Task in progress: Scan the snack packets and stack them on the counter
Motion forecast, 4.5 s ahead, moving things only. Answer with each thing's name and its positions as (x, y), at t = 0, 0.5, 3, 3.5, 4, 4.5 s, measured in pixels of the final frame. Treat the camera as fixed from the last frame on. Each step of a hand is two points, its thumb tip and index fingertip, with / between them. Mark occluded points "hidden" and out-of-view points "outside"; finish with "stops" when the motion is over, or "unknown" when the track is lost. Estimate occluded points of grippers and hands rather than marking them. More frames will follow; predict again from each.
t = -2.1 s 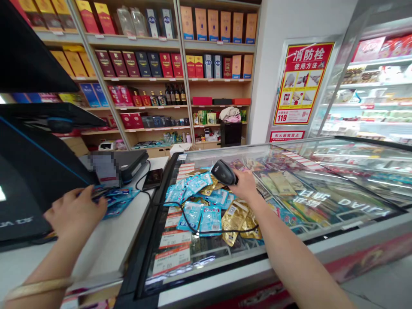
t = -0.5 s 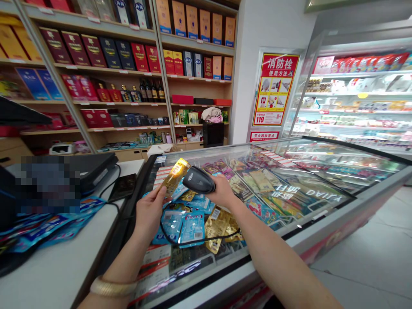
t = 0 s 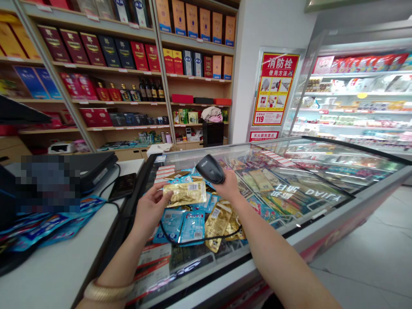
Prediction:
black barcode scanner: (210, 169) (210, 171) (202, 176) (202, 176) (195, 187) (192, 191)
gold snack packet: (185, 193) (188, 233) stops
blue snack packet with red label: hidden hidden hidden (144, 176) (152, 185) (159, 188)
left hand: (176, 192)/(171, 185) (166, 195)/(162, 188) unknown
right hand: (208, 181)/(212, 179) (209, 182)/(212, 178) (207, 188)/(206, 182) (206, 188)/(206, 181) (201, 197)/(199, 190) (200, 201)/(198, 195)

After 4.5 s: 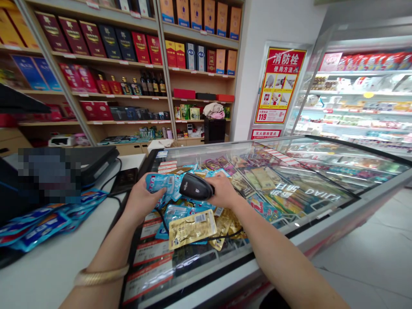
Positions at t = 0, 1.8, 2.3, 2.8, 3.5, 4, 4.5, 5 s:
black barcode scanner: (195, 187) (209, 171) (207, 173) (201, 179) (197, 185) (198, 184) (207, 174) (208, 174)
blue snack packet with red label: (161, 184) (201, 207) stops
blue snack packet: hidden hidden (55, 191) (158, 175) (163, 181) (162, 181) (180, 178) (180, 181)
left hand: (168, 188)/(161, 179) (76, 200)/(56, 195) (53, 200)/(48, 206) (159, 177)/(156, 178) (161, 181)/(159, 178) (160, 181)/(158, 178) (175, 185)/(170, 173) (139, 190)/(135, 177)
right hand: (203, 197)/(201, 191) (212, 183)/(212, 176) (212, 184)/(211, 177) (206, 189)/(206, 183) (203, 196)/(205, 191) (202, 195)/(204, 189) (211, 186)/(210, 179) (208, 186)/(210, 178)

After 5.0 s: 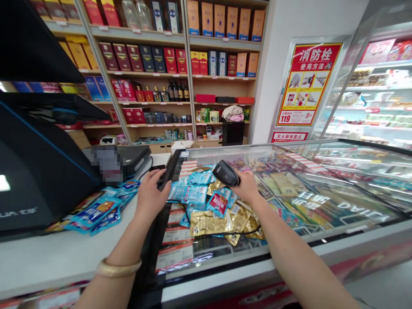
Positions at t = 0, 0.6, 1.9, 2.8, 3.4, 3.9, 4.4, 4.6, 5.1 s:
black barcode scanner: (226, 173) (224, 176) (216, 183) (220, 179) (223, 176) (223, 176) (221, 177) (221, 176) (218, 179)
blue snack packet: (95, 213) (105, 209) (184, 177) (191, 179) (194, 196) stops
blue snack packet: hidden hidden (93, 231) (93, 231) (93, 231) (99, 224) (119, 198) (165, 177) (185, 177)
left hand: (168, 182)/(166, 171) (111, 208)/(100, 203) (185, 180)/(181, 180) (189, 182)/(184, 177) (167, 188)/(163, 177) (113, 226)/(99, 220) (128, 194)/(128, 195) (163, 177)/(162, 177) (185, 183)/(177, 177)
right hand: (226, 184)/(227, 177) (227, 186)/(227, 181) (219, 194)/(219, 187) (221, 189)/(221, 182) (227, 187)/(225, 181) (226, 187)/(226, 182) (225, 187)/(225, 182) (225, 187)/(225, 182) (220, 189)/(221, 182)

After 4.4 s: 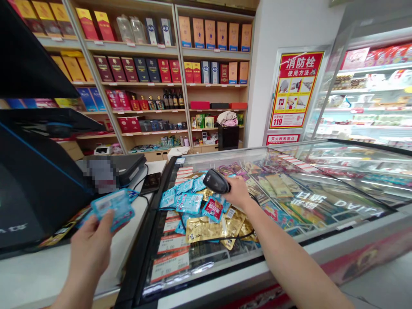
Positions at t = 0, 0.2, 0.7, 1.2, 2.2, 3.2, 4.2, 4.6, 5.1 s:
black barcode scanner: (216, 182) (216, 181) (213, 184) (210, 189) (212, 186) (215, 185) (215, 182) (212, 185) (210, 188)
blue snack packet: (113, 209) (159, 185) (179, 183) (177, 186) (177, 186) (190, 202) stops
blue snack packet: (105, 221) (105, 221) (105, 221) (105, 221) (105, 221) (97, 225) (159, 182) (177, 181) (182, 183)
left hand: (123, 204)/(123, 205) (158, 185)/(157, 185) (180, 189)/(172, 184) (177, 188)/(174, 186) (175, 187)/(171, 183) (137, 208)/(124, 201) (160, 181)/(158, 185) (179, 185)/(174, 189) (183, 187)/(180, 190)
right hand: (221, 192)/(220, 187) (220, 192)/(220, 187) (215, 194)/(216, 187) (214, 199)/(214, 193) (214, 197)/(214, 190) (217, 194)/(217, 189) (216, 193)/(217, 188) (216, 195)/(217, 189) (213, 198)/(214, 191)

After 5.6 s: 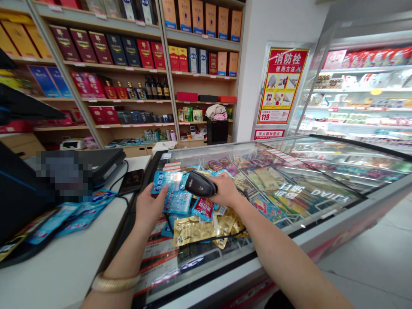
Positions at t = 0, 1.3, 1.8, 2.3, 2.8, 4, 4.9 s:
black barcode scanner: (200, 185) (204, 182) stops
blue snack packet: (167, 182) (180, 202) stops
gold snack packet: (18, 240) (18, 240) (63, 208) (93, 186) (176, 173) (168, 174) (175, 183)
left hand: (168, 186)/(164, 189) (101, 207)/(84, 198) unknown
right hand: (203, 195)/(206, 190) (208, 192)/(209, 187) (207, 192)/(208, 187) (208, 190)/(208, 184) (209, 188)/(210, 184) (205, 192)/(206, 186) (210, 190)/(209, 185)

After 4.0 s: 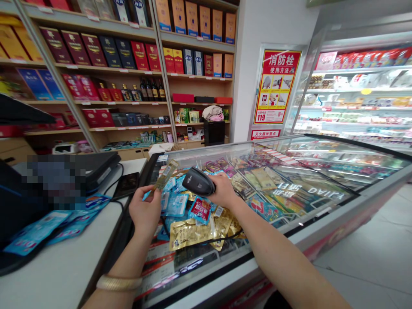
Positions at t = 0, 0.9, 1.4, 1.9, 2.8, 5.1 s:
gold snack packet: (164, 177) (171, 185) stops
blue snack packet: (35, 233) (35, 233) (44, 228) (121, 179) (158, 181) (175, 199)
blue snack packet: hidden hidden hidden (37, 233) (37, 233) (59, 193)
left hand: (159, 190)/(155, 189) (108, 202)/(101, 195) (64, 229)/(35, 238) (135, 179)/(122, 177) (159, 183)/(147, 173) (67, 203)/(66, 206)

